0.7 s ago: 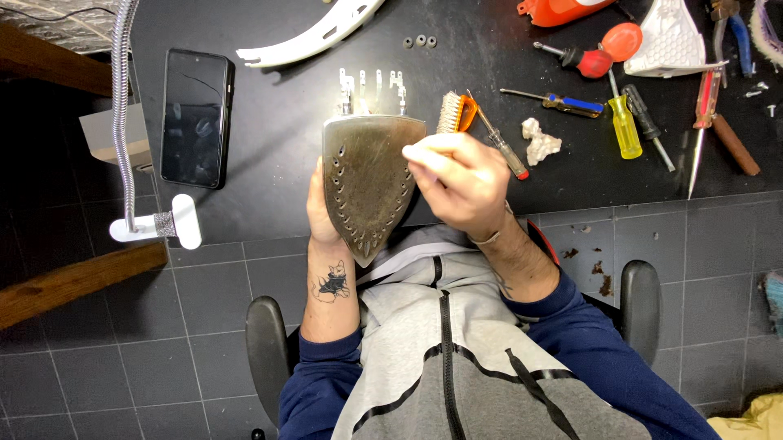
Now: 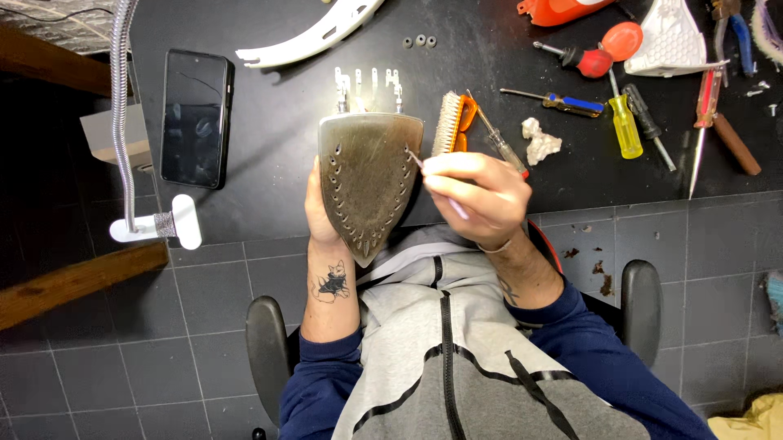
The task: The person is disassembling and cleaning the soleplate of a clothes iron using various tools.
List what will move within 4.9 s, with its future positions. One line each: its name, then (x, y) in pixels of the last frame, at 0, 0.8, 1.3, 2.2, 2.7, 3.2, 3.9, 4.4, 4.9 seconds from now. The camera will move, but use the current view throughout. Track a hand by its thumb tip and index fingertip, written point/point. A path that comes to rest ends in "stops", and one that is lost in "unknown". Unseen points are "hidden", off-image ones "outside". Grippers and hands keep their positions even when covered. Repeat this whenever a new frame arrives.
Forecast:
metal iron soleplate: hidden hidden hidden (361, 161) (353, 169) (369, 157) (372, 142) (317, 149) (282, 154)
thin lilac cleaning pick: (431, 178) (508, 138) (498, 135) (460, 177) (461, 170) (470, 164) (719, 153) outside (740, 105)
right hand: (425, 178)/(427, 184) (517, 149)/(529, 153) (495, 152)/(498, 144) (463, 184)/(467, 175) (463, 180)/(469, 172) (466, 180)/(471, 164) (718, 157)/(722, 159) outside (739, 119)/(736, 118)

